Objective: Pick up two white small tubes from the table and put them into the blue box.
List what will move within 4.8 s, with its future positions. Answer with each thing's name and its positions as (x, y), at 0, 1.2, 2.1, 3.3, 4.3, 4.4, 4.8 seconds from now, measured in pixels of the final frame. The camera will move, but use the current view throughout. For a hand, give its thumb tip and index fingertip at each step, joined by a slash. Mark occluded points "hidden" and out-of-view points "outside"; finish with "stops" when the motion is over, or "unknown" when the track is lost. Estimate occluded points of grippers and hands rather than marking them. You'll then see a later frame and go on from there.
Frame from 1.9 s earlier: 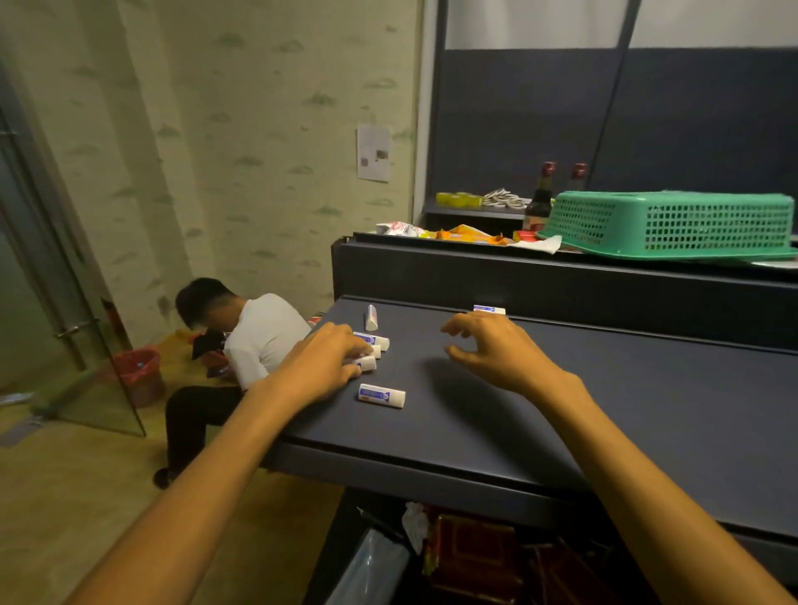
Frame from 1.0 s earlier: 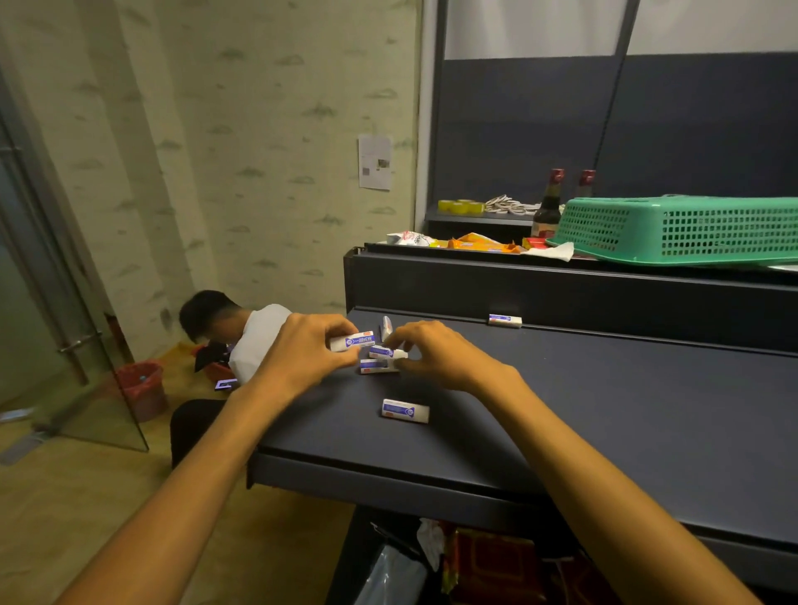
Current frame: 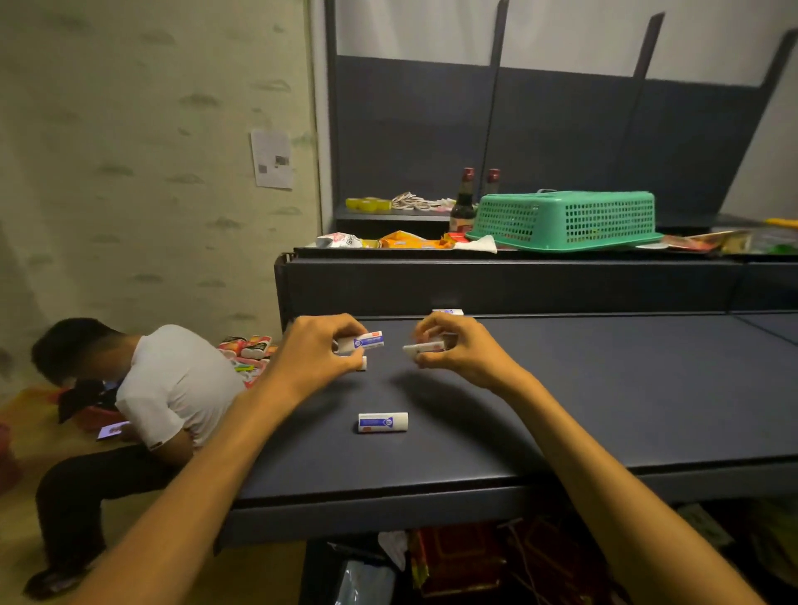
small white tube with blue label: (360, 342) outside outside outside outside stops
small white tube with blue label: (424, 347) outside outside outside outside stops
left hand: (362, 354)/(367, 334) outside outside outside outside stops
right hand: (414, 360)/(412, 339) outside outside outside outside outside outside

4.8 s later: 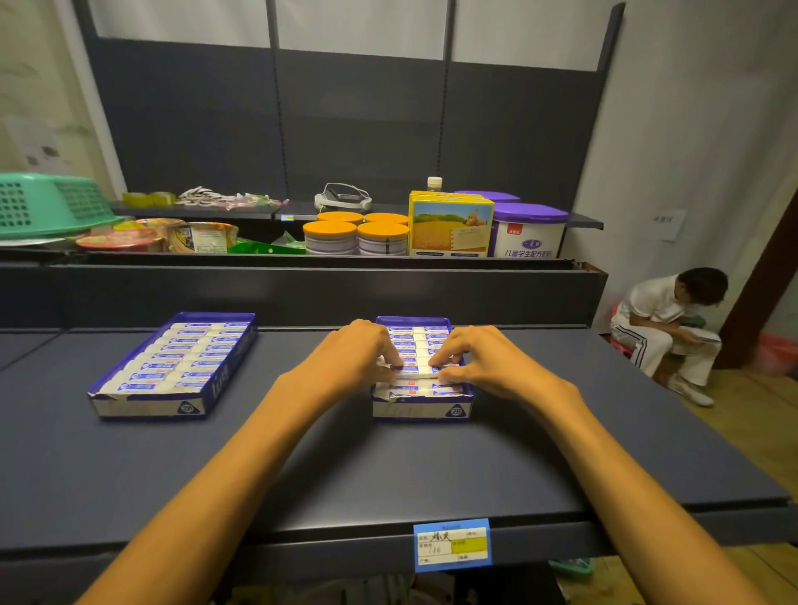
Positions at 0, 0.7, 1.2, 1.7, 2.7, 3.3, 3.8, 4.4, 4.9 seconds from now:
left hand: (398, 372)/(404, 355) (368, 357)/(367, 321) (124, 426)/(124, 369) outside outside outside outside outside outside
right hand: (436, 375)/(429, 357) (429, 347)/(426, 320) (209, 402)/(204, 351) outside outside outside outside outside outside

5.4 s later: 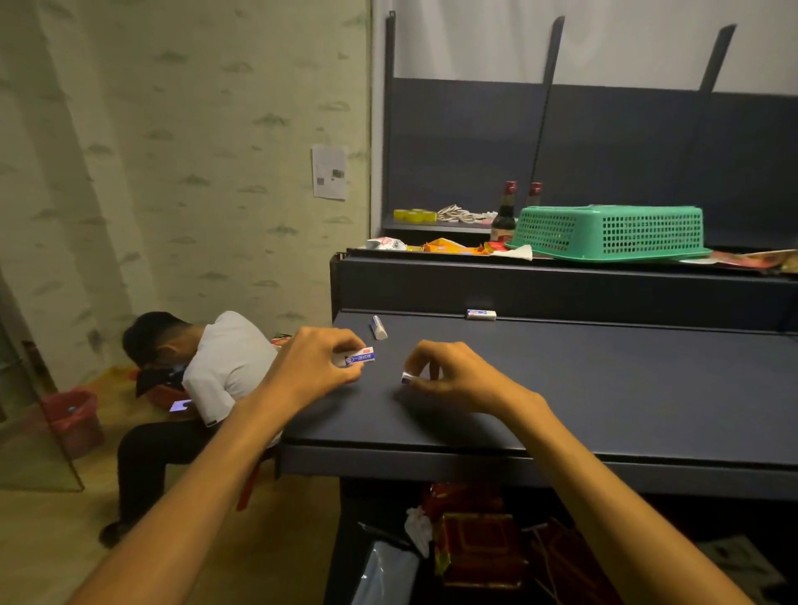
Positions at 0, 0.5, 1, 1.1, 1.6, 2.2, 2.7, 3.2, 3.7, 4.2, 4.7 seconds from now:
small white tube with blue label: (355, 358) (370, 362) (434, 367) (470, 367) outside outside outside outside outside outside outside
small white tube with blue label: (413, 379) (440, 362) (508, 371) (545, 375) outside outside outside outside outside outside outside
left hand: (360, 368)/(365, 349) (376, 369)/(381, 353) (436, 373)/(441, 359) (472, 374)/(477, 358) outside outside outside outside outside outside outside
right hand: (405, 381)/(405, 370) (444, 372)/(439, 350) (512, 382)/(508, 363) (549, 386)/(546, 365) outside outside outside outside outside outside outside

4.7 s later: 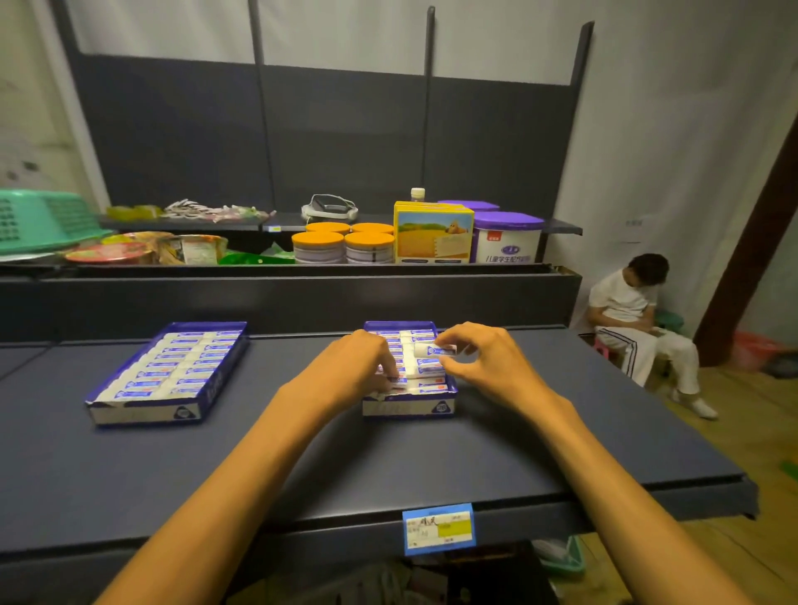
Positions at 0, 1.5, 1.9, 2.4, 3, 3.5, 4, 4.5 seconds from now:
small white tube with blue label: (435, 349) (426, 376) hidden hidden hidden hidden hidden hidden
left hand: (393, 382)/(399, 369) (383, 367)/(380, 346) (272, 391)/(264, 355) outside outside outside outside outside
right hand: (436, 360)/(436, 339) (428, 359)/(426, 339) (349, 381)/(342, 347) outside outside outside outside outside

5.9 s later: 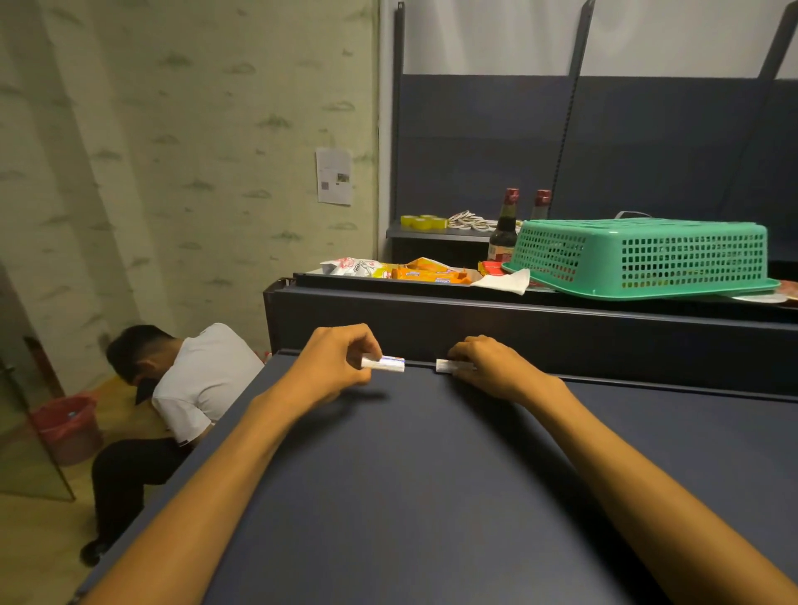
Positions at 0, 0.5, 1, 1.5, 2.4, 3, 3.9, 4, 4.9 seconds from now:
small white tube with blue label: (383, 363) (386, 363) (381, 384) (391, 439) outside hidden outside outside outside
small white tube with blue label: (454, 367) (465, 368) (473, 393) (503, 442) outside hidden hidden outside outside
left hand: (371, 373)/(380, 356) (380, 374)/(391, 345) (374, 396)/(384, 365) (380, 452)/(395, 420) outside unknown
right hand: (451, 369)/(449, 354) (461, 376)/(452, 359) (453, 418)/(456, 391) (505, 463)/(494, 405) outside unknown

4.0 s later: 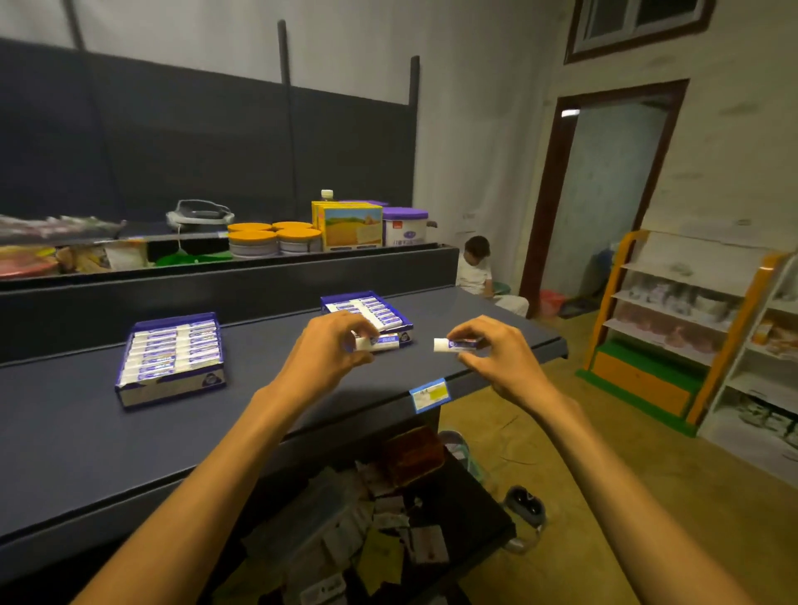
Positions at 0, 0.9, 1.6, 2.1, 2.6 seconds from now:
small white tube with blue label: (378, 343) (365, 324) (362, 331) stops
small white tube with blue label: (455, 346) (399, 298) (392, 302) (390, 325) (390, 327)
left hand: (375, 361)/(376, 339) (359, 329)/(361, 315) (364, 331)/(365, 325) stops
right hand: (460, 357)/(450, 339) (398, 303)/(394, 290) (395, 307)/(387, 294) (393, 325)/(379, 317) (393, 326)/(380, 320)

